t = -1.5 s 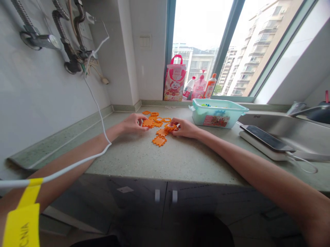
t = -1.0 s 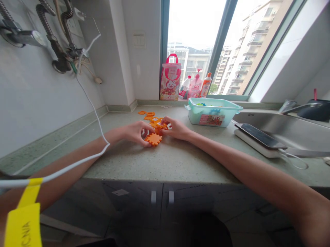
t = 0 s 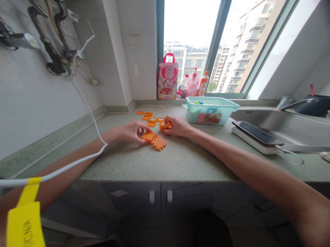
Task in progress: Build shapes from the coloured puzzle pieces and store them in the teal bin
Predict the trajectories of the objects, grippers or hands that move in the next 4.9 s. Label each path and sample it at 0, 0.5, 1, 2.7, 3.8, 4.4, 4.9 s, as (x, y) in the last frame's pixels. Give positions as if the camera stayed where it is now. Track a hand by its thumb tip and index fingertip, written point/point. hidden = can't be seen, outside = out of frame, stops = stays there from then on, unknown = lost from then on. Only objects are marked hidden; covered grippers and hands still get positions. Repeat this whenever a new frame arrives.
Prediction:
bunch of orange puzzle pieces: (157, 134) (152, 137) (159, 131) (211, 102) hidden hidden hidden
bunch of orange puzzle pieces: (150, 119) (150, 119) (150, 119) (150, 119) (154, 119) (162, 119) (164, 133)
left hand: (148, 143)/(153, 136) (143, 136)/(145, 130) (154, 140)/(153, 136) (138, 118)/(141, 124) (152, 123)/(151, 111) (163, 125)/(162, 118) (166, 136)/(166, 126)
right hand: (164, 130)/(165, 125) (156, 148)/(158, 139) (159, 133)/(161, 126) unknown

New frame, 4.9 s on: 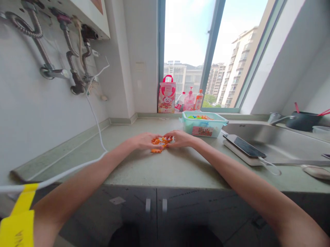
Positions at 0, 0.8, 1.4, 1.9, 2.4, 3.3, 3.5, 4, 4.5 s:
bunch of orange puzzle pieces: (161, 143) (154, 145) (150, 146) (154, 144) (153, 142) (148, 141) (150, 140) (160, 137) (160, 141)
left hand: (163, 147)/(164, 138) (141, 143)/(148, 137) (143, 141)/(142, 140) (145, 149)/(145, 145) (143, 141)/(146, 135) (143, 142)/(142, 139) (142, 142)/(142, 139) (153, 145)/(155, 139) (158, 150)/(162, 133)
right hand: (167, 145)/(163, 138) (170, 142)/(167, 139) (160, 148)/(159, 145) (162, 146)/(160, 140) (162, 152)/(160, 146) (154, 146)/(152, 141) (156, 146)/(154, 141) (167, 139)/(165, 134) (164, 144)/(160, 138)

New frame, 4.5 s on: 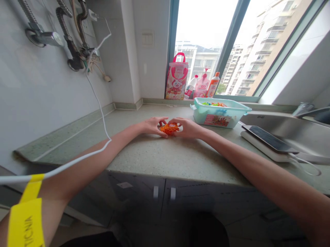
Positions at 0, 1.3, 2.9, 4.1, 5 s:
teal plastic bin: (220, 113) (220, 113) (220, 113) (163, 117) (165, 118)
bunch of orange puzzle pieces: (169, 128) (226, 86) (169, 108) stops
left hand: (166, 137)/(170, 120) (156, 125)/(155, 120) (156, 125)/(155, 123) (142, 102)/(144, 100) (142, 103)/(145, 100)
right hand: (173, 131)/(169, 125) (217, 90)/(224, 82) (225, 102)/(227, 96) (199, 110)/(205, 106) (198, 111)/(204, 107)

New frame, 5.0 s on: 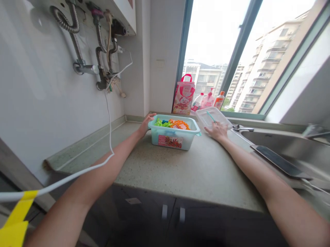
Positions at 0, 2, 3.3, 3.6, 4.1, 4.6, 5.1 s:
teal plastic bin: (174, 133) (184, 138) (232, 128) stops
translucent lid with teal handle: (213, 119) (185, 126) (234, 119) stops
left hand: (154, 118)/(156, 115) (164, 124)/(172, 113) (166, 135)/(161, 128) stops

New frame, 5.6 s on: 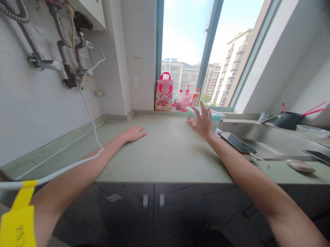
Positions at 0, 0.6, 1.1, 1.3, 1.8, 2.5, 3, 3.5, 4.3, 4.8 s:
teal plastic bin: (204, 120) (204, 120) (201, 120) (192, 120) (157, 130) (159, 132) (159, 132) (159, 132) (160, 132) (162, 136)
translucent lid with teal handle: (205, 112) (205, 112) (202, 112) (193, 112) (157, 119) (159, 120) (159, 120) (160, 120) (159, 121) (162, 123)
left hand: (147, 133)/(144, 129) (147, 133)/(144, 129) (147, 133)/(144, 128) (147, 132)/(144, 128) (137, 113)/(141, 111) (140, 118)/(143, 112) (140, 118)/(145, 115) (140, 118)/(145, 115) (139, 118)/(145, 116) (139, 120)/(148, 117)
right hand: (192, 120)/(192, 107) (199, 120)/(201, 115) (198, 117)/(198, 115) (193, 119)/(192, 116) (178, 125)/(175, 125) (179, 118)/(178, 115) (180, 119)/(176, 115) (183, 123)/(178, 115) (180, 127)/(177, 115) (186, 119)/(179, 116)

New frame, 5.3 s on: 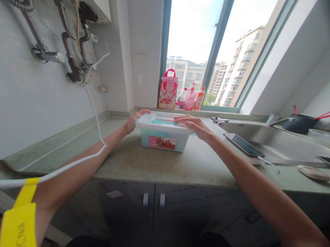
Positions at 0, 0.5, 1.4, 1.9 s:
translucent lid with teal handle: (165, 121) (166, 122) (167, 122) (179, 101)
right hand: (184, 122)/(174, 123) (186, 122)/(182, 127) (184, 123)/(175, 120) (194, 112)/(187, 107)

